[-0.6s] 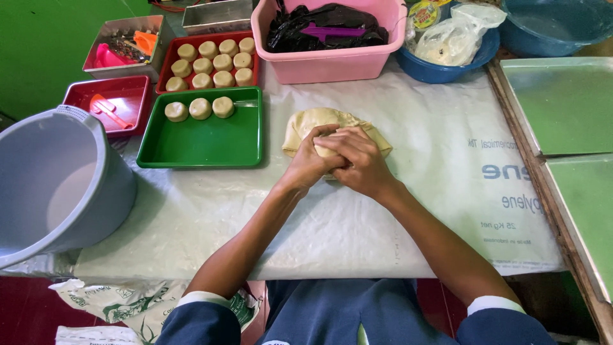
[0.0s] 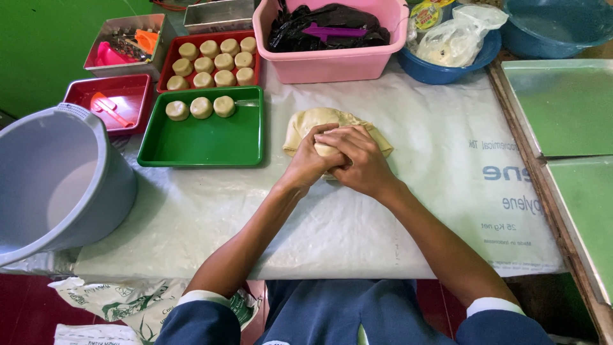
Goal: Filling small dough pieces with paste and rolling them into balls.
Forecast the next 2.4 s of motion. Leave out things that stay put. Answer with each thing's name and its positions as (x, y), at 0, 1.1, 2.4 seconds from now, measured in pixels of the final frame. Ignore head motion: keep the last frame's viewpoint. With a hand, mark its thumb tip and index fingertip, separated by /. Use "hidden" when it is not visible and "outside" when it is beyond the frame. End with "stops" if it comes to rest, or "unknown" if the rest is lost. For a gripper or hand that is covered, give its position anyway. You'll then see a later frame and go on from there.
small round dough ball: (328, 148) (328, 144) (343, 153)
right hand: (321, 157)/(319, 138) (337, 153)/(324, 134) (328, 160)/(326, 143)

